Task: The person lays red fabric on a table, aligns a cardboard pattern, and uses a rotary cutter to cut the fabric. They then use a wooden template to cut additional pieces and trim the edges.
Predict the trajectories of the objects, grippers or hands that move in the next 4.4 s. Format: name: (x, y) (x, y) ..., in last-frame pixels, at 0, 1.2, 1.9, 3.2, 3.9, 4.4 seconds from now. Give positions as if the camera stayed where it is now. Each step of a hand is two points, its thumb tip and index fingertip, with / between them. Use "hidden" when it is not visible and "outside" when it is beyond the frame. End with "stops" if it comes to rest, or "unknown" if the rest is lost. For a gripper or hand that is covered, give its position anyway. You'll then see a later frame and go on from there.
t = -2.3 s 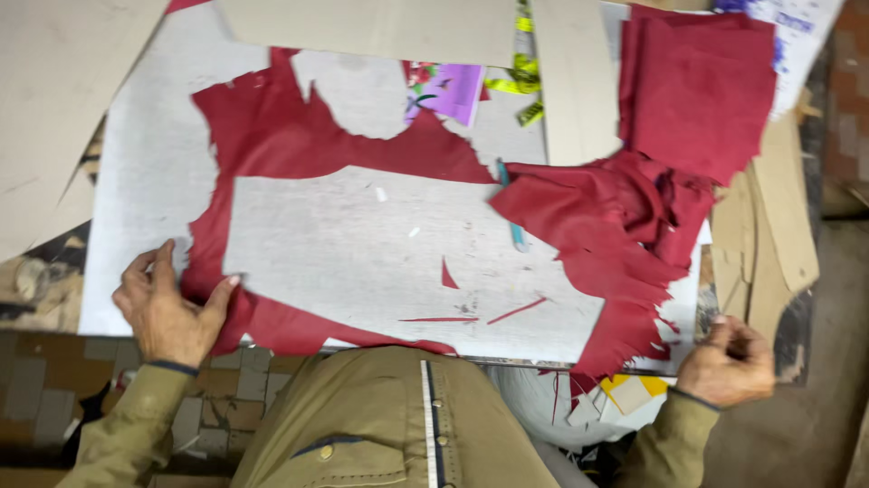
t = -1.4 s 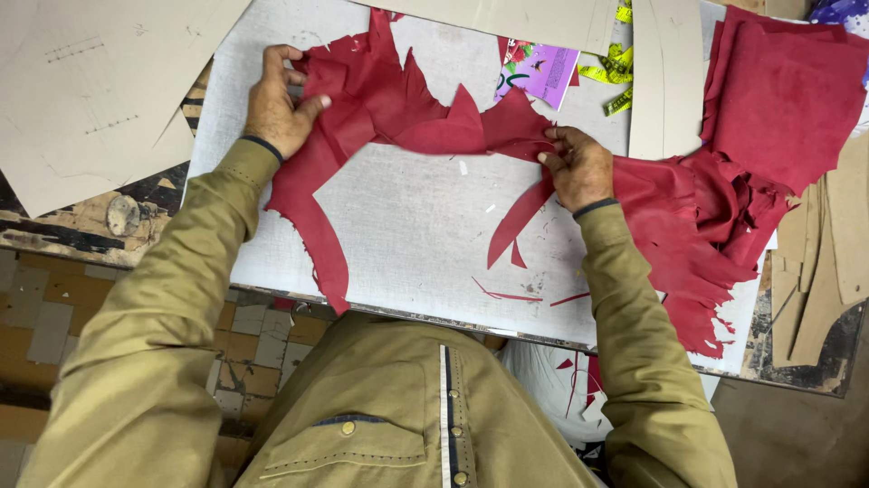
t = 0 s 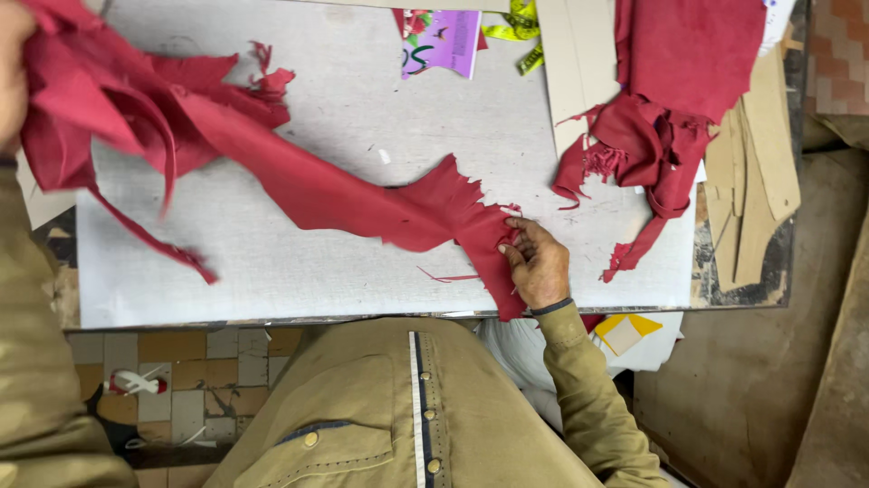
large ragged red leather piece: (292, 176) hidden (150, 80) stops
long crumpled red leather scrap: (645, 149) (605, 145) (359, 171) (462, 140) (413, 150) (405, 148)
blue cutting knife: (435, 201) (435, 201) (435, 201) (435, 201) (412, 227) (613, 161)
right hand: (502, 246)/(512, 218) (603, 174)/(613, 168) (563, 199)/(572, 186) (691, 197)/(702, 169) (450, 237)/(438, 220) (563, 180)/(603, 160)

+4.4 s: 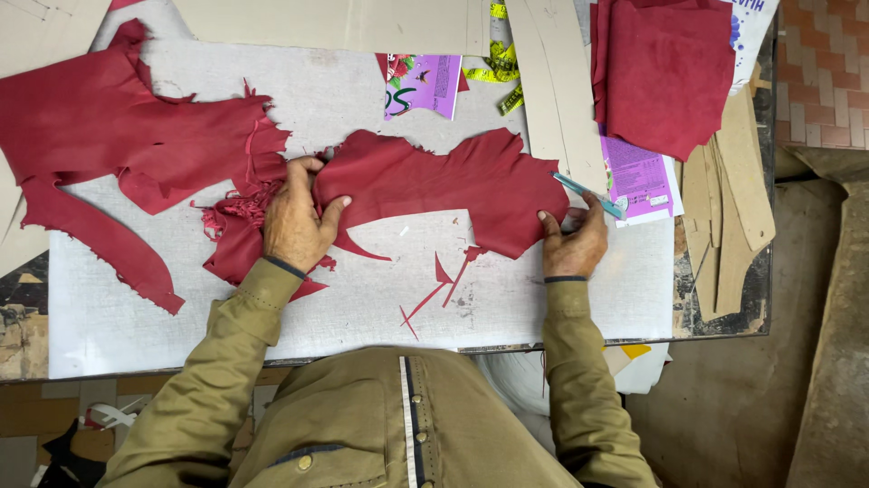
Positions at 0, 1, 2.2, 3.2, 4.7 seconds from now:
long crumpled red leather scrap: (387, 183) (390, 219) (400, 228) (335, 226) (335, 226)
blue cutting knife: (591, 195) (588, 227) stops
tapered cream cardboard pattern: (557, 88) (557, 88) (557, 88) (557, 88) (455, 250)
left hand: (349, 195)/(317, 162) (356, 221)/(337, 202) (367, 218)/(347, 205) (209, 157)/(205, 152) (353, 286)/(349, 250)
right hand: (543, 212)/(581, 193) (479, 312)/(552, 288) (561, 253)/(572, 241) (484, 175)/(512, 134) (584, 277)/(565, 263)

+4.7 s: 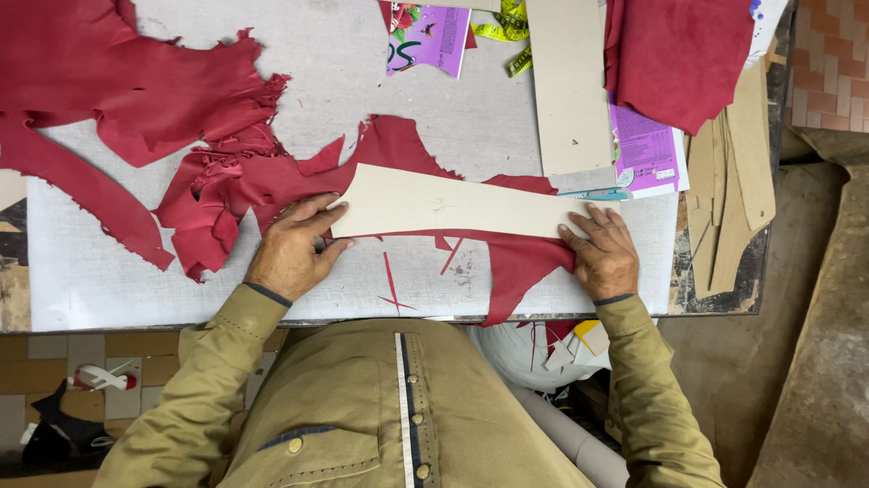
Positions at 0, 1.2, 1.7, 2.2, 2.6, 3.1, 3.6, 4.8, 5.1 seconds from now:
long crumpled red leather scrap: (326, 169) (326, 169) (326, 169) (338, 188) (345, 183) (340, 183) stops
blue cutting knife: (593, 195) (593, 195) (593, 195) (593, 195) (593, 195) (584, 186) (641, 183) stops
tapered cream cardboard pattern: (455, 206) (469, 210) (476, 212) (487, 216) (487, 213) (487, 212) (468, 210) stops
left hand: (347, 245)/(343, 207) (361, 243)/(365, 227) (373, 241)/(373, 222) (465, 238)/(492, 222) (494, 247)/(523, 222) (498, 233)/(529, 220) (484, 237)/(534, 212) (354, 236)/(331, 200) (271, 218)/(262, 200)
right hand: (581, 247)/(564, 232) (584, 253)/(589, 229) (576, 251)/(581, 228) (493, 320)/(508, 292) (491, 322)/(499, 317) (608, 191)/(602, 175) (561, 186)/(568, 188) (549, 247)/(555, 227) (549, 248)/(556, 227)

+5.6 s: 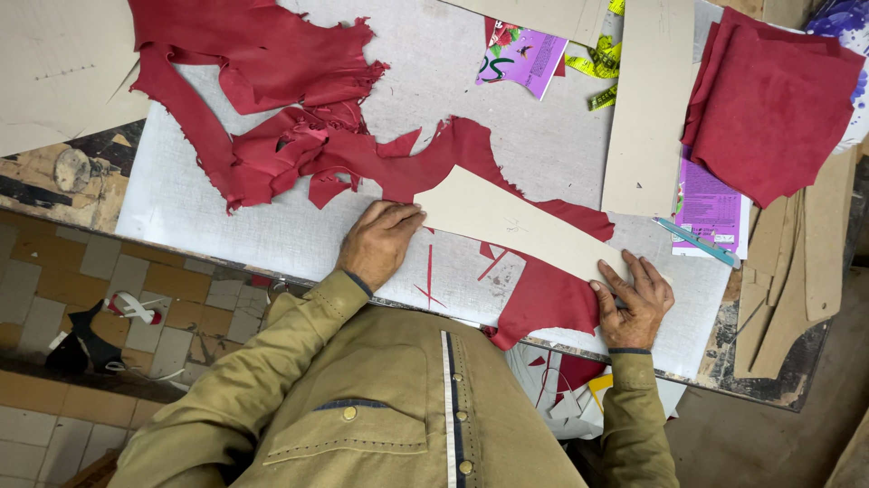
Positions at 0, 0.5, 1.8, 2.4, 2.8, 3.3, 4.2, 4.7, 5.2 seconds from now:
blue cutting knife: (697, 241) (697, 241) (486, 189) (402, 187) (427, 185) (448, 172) (498, 172) (555, 207) (607, 240)
tapered cream cardboard pattern: (520, 226) (517, 224) (531, 235) (527, 227) (527, 217) (519, 232) (533, 236) (543, 241) (534, 240)
left hand: (410, 230)/(422, 215) (402, 234)/(416, 216) (450, 275)/(424, 217) (451, 278)/(418, 227) (456, 276)/(419, 222) (459, 277)/(420, 225) (441, 234)/(446, 207) (448, 236)/(461, 205) (456, 237)/(459, 201)
right hand: (589, 284)/(601, 266) (592, 283)/(596, 265) (500, 201)/(492, 189) (420, 195)/(413, 187) (454, 191)/(437, 186) (476, 175)/(453, 173) (496, 178)/(495, 165) (483, 197)/(474, 182) (575, 241)/(571, 239)

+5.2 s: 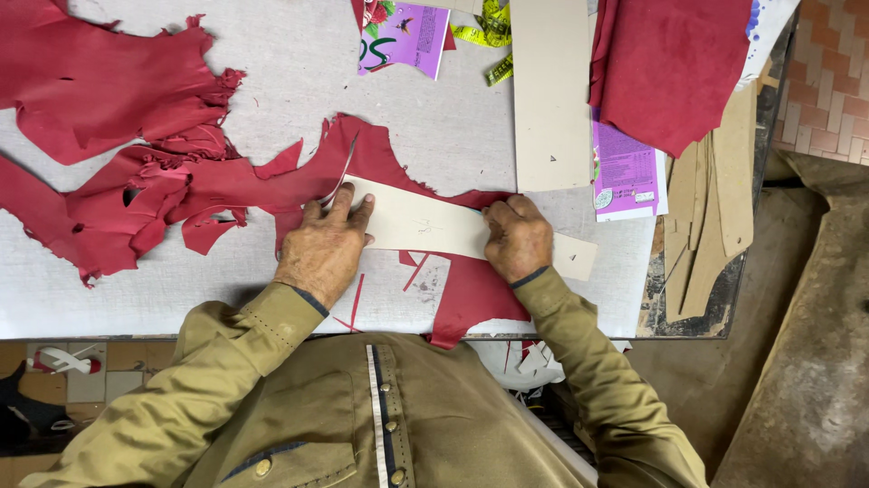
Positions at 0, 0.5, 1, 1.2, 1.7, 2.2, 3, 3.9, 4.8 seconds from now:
blue cutting knife: (528, 213) (575, 229) (355, 249) (315, 254) (381, 247) (483, 264) (454, 262) (549, 282) (509, 249)
tapered cream cardboard pattern: (455, 228) (463, 227) (461, 221) (464, 224) (463, 229) (449, 229) (452, 229) (442, 232) (417, 121)
left hand: (372, 241)/(368, 200) (348, 228)/(370, 199) (328, 213)/(382, 198) (325, 226)/(380, 202) (363, 212)/(387, 204) (335, 209)/(385, 206) (336, 240)/(394, 200) (348, 236)/(377, 191) (496, 238)/(505, 223)
right hand: (497, 220)/(492, 220) (591, 237)/(584, 234) (392, 263)/(373, 251) (353, 261)/(316, 246) (405, 266)/(377, 242) (508, 283)/(487, 260) (473, 277)/(458, 262) (560, 291)/(553, 274) (506, 251)/(514, 226)

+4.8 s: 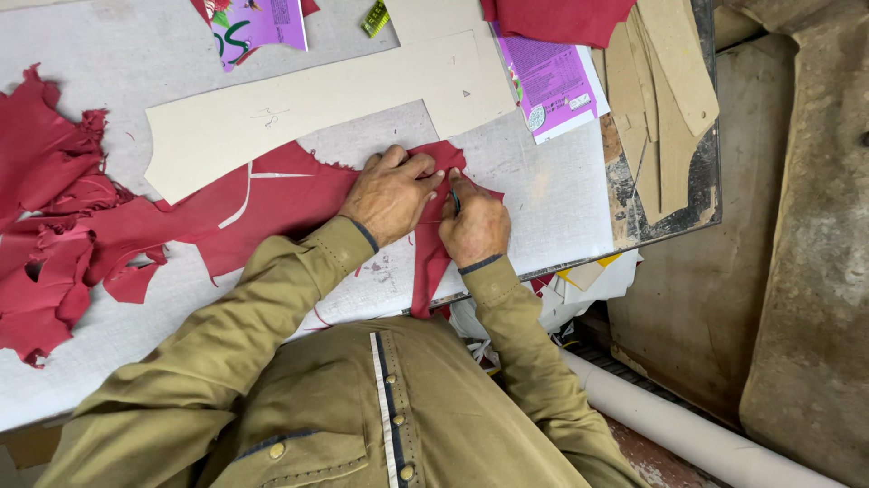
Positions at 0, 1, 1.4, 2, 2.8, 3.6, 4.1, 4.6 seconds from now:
long crumpled red leather scrap: (176, 224) (122, 228) (26, 241) outside outside (41, 199) (60, 233) (127, 251)
blue cutting knife: (455, 201) (538, 131) (324, 206) (406, 175) (362, 159) (356, 194) (257, 155) (468, 123)
tapered cream cardboard pattern: (319, 98) (319, 98) (319, 98) (319, 98) (274, 147) hidden hidden hidden
tapered red leather panel: (299, 217) (299, 217) (299, 217) (251, 236) (196, 209) (188, 50) outside hidden
small jagged red leather offcut: (434, 258) (459, 242) (364, 245) stops
left hand: (433, 194)/(440, 176) (181, 253)/(137, 213) (153, 244)/(127, 215) (184, 245)/(165, 239) (80, 168)/(104, 153) unknown
right hand: (453, 204)/(453, 176) (509, 153)/(530, 129) (319, 220)/(323, 188) (365, 190)/(375, 156) (327, 176)/(330, 168) (347, 179)/(360, 176) (250, 176)/(259, 138) (443, 148)/(452, 141)

